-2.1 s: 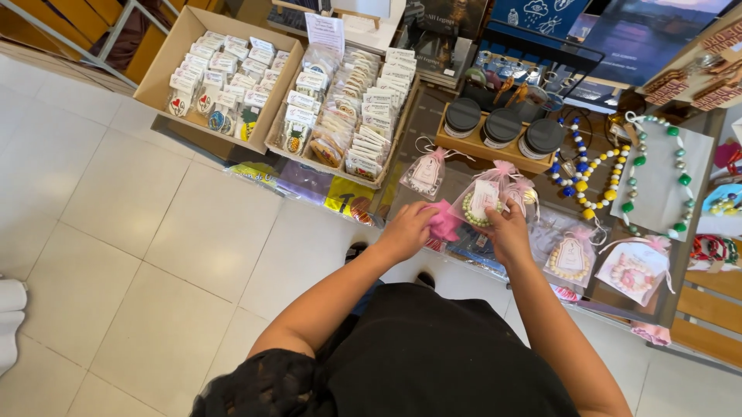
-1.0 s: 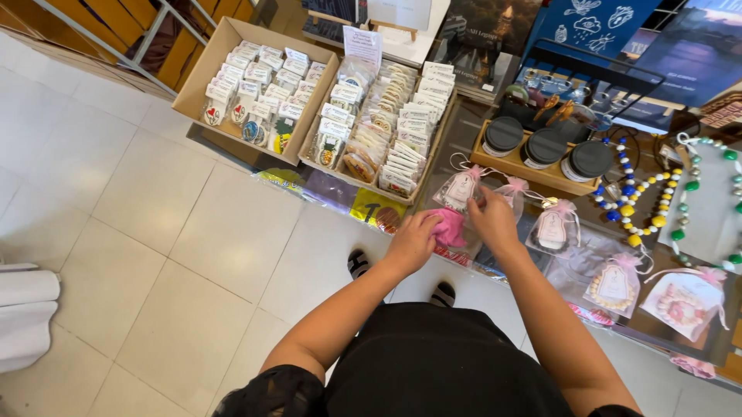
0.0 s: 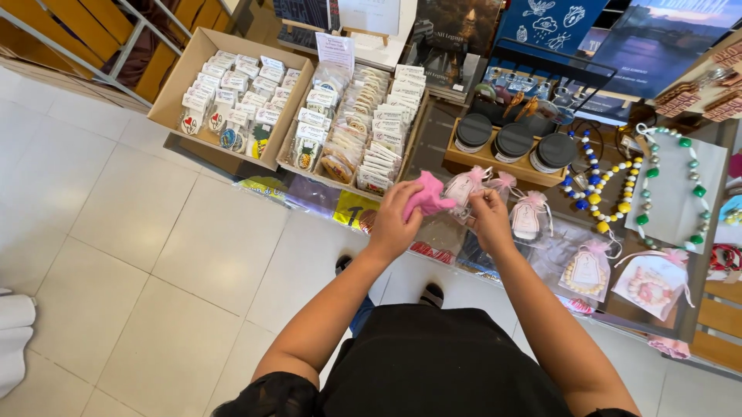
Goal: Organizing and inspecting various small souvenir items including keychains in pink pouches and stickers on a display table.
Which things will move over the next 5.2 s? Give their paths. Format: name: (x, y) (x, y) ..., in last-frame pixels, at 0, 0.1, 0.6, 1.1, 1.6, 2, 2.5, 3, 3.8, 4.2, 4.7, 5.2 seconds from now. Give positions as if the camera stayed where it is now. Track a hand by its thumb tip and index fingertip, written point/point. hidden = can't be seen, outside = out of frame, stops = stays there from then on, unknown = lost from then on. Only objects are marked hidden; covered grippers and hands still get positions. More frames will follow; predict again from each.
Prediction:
pink cleaning cloth: (428, 197) (445, 197) (448, 185) (429, 203) (432, 178) (448, 181) (452, 185) (424, 180) (424, 184) (416, 208) (413, 216) (408, 214)
pink pouch with white bracelet: (463, 190) (467, 184) (478, 198) (474, 213) (473, 217) (468, 218) (481, 227) (474, 232) (467, 212) (444, 195) (432, 184) (430, 181)
left hand: (418, 209)/(419, 186) (434, 216)/(438, 191) (436, 194)/(435, 173) (424, 217)/(429, 195) (422, 206)/(429, 181) (436, 204)/(449, 185) (438, 205)/(451, 186) (419, 201)/(422, 183) (416, 206)/(420, 184) (408, 228)/(412, 207) (399, 227)/(410, 217) (391, 221)/(406, 212)
right hand: (473, 193)/(475, 196) (468, 199)/(470, 201) (494, 203)/(495, 197) (486, 218)/(482, 210) (486, 226)/(479, 213) (478, 227)/(485, 204) (492, 233)/(494, 215) (483, 231)/(477, 223) (482, 218)/(476, 208) (456, 205)/(455, 188) (439, 195)/(443, 178) (434, 196)/(442, 183)

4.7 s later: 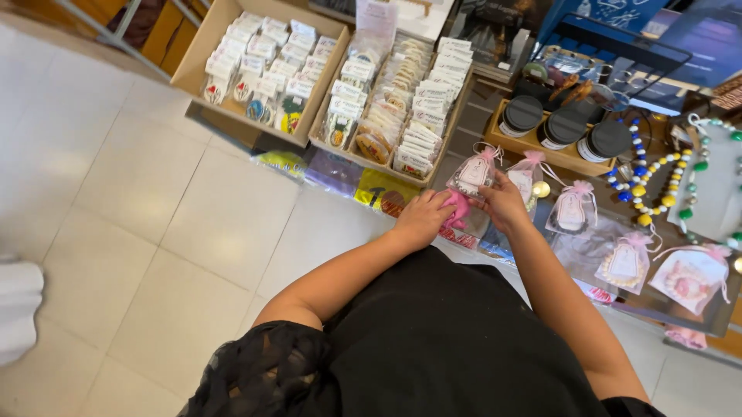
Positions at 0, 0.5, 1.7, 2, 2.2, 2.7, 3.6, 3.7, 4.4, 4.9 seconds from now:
pink cleaning cloth: (456, 208) (450, 206) (535, 217) (543, 225) (542, 231) (575, 247) (562, 250) (525, 240) (389, 201) (331, 168)
pink pouch with dark bracelet: (572, 208) (572, 208) (586, 208) (585, 214) (584, 219) (576, 217) stops
left hand: (441, 219)/(452, 209) (432, 212)/(448, 203) (512, 229)/(538, 213) (522, 236)/(539, 221) (519, 240)/(541, 225) (555, 257)/(580, 244) (538, 262)/(563, 249) (505, 256)/(529, 239) (375, 209)/(386, 195) (320, 184)/(325, 164)
right hand: (481, 186)/(484, 169) (475, 187)/(484, 174) (557, 235)/(569, 215) (562, 253)/(572, 229) (588, 260)/(589, 242) (598, 268)/(603, 248) (580, 272)/(574, 258) (555, 266)/(548, 254) (426, 233)/(421, 221) (392, 222)/(396, 200)

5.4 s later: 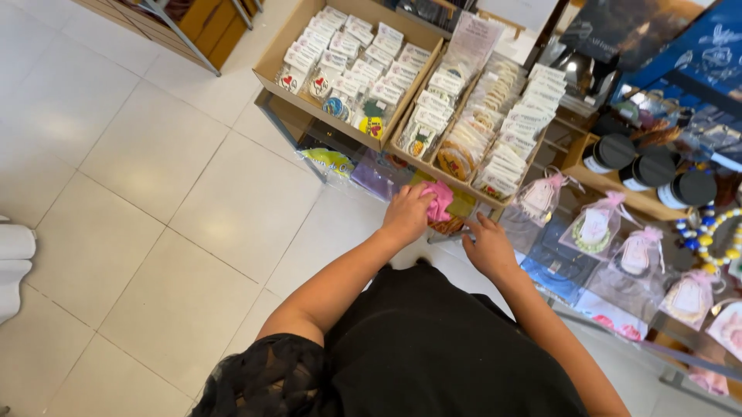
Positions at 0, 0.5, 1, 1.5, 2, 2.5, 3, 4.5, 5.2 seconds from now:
pink cleaning cloth: (437, 199) (411, 195) (453, 155) (400, 130) (367, 110) (347, 90) (369, 87) (327, 81) (307, 71)
bright blue round keychain packet: (337, 101) (337, 101) (337, 101) (337, 101) (337, 101) (337, 101) (337, 101) (337, 101) (346, 72)
left hand: (423, 208)/(434, 196) (403, 200)/(408, 186) (437, 160)/(451, 138) (390, 130)/(399, 113) (354, 100)/(371, 95) (343, 78)/(348, 77) (355, 61)/(366, 51) (320, 89)/(332, 71) (308, 71)/(318, 55)
right hand: (465, 236)/(467, 220) (482, 234)/(482, 222) (464, 181)/(471, 146) (418, 130)/(412, 126) (386, 116)/(386, 113) (379, 92)/(385, 86) (388, 98)/(387, 94) (351, 116)/(365, 102) (363, 87)/(373, 90)

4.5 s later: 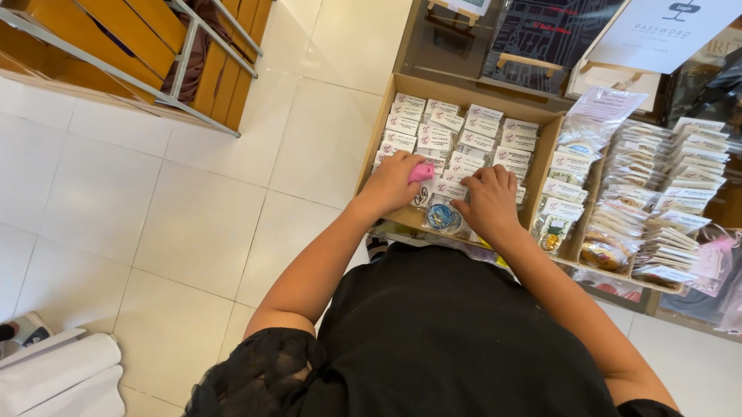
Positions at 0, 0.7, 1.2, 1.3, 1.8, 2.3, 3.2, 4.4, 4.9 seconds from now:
pink cleaning cloth: (421, 173) (401, 172) (405, 168) (405, 168) (400, 164) (400, 165) (389, 166) (412, 166) (384, 158)
bright blue round keychain packet: (442, 208) (459, 175) (469, 179) (468, 179) (421, 181) (386, 196) stops
white-rimmed blue keychain packet: hidden (442, 211) (442, 211) (442, 211) (442, 211) (442, 211) (442, 211) (454, 215) (434, 188)
left hand: (416, 184)/(423, 159) (407, 175)/(407, 148) (409, 172)/(404, 139) (411, 171)/(404, 139) (406, 165)/(402, 135) (407, 168)/(402, 139) (396, 167)/(391, 139) (418, 167)/(417, 138) (388, 157)/(384, 130)
right hand: (454, 204)/(466, 184) (472, 177)/(480, 174) (495, 164)/(485, 161) (494, 166)/(482, 162) (443, 171)/(447, 169) (466, 168)/(470, 144) (465, 158)/(478, 133) (456, 221)/(464, 197) (438, 188)/(448, 179)

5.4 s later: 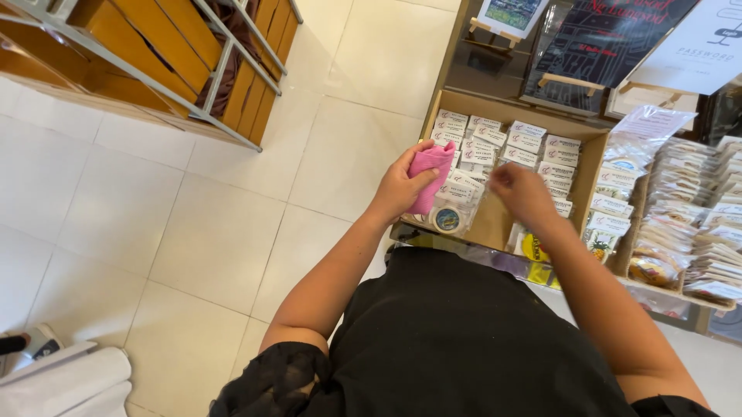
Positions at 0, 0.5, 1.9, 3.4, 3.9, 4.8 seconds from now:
pink cleaning cloth: (430, 173) (465, 171) (471, 175) (450, 168) (516, 157) (538, 117)
stack of blue keychain packets: (518, 156) (512, 158) (522, 141) (467, 198) (472, 188) (472, 188)
left hand: (437, 172)/(433, 144) (472, 169)/(476, 144) (479, 170)/(474, 148) (455, 160)/(449, 136) (522, 162)/(525, 131) (531, 123)/(532, 113)
right hand: (489, 185)/(493, 178) (511, 165)/(535, 120) (527, 140)/(539, 120) (477, 196)/(481, 170) (548, 178)/(555, 160) (553, 176)/(545, 162)

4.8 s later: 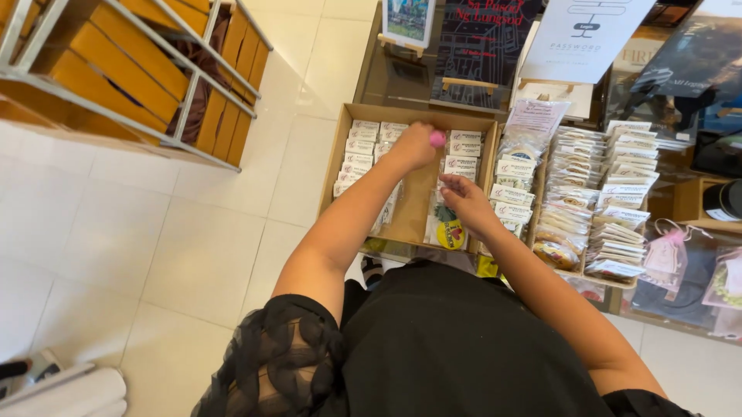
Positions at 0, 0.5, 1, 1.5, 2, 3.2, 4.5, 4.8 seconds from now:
pink cleaning cloth: (437, 139) (422, 212) (409, 242) (327, 160) (297, 183) (405, 179) (409, 170) (433, 179)
stack of blue keychain packets: (385, 206) (385, 206) (385, 206) (385, 206) (344, 218) (415, 210) (453, 183) (453, 196)
left hand: (430, 145)/(432, 136) (417, 216)/(414, 217) (418, 245)/(421, 241) (314, 156)/(327, 138) (280, 168)/(300, 157) (382, 199)/(402, 172) (399, 194)/(406, 161) (415, 199)/(431, 177)
right hand: (443, 193)/(439, 180) (442, 198)/(440, 182) (447, 198)/(446, 188) (388, 214)/(388, 206) (334, 205)/(343, 191) (421, 189)/(413, 183) (464, 162)/(426, 160) (465, 172)/(427, 161)

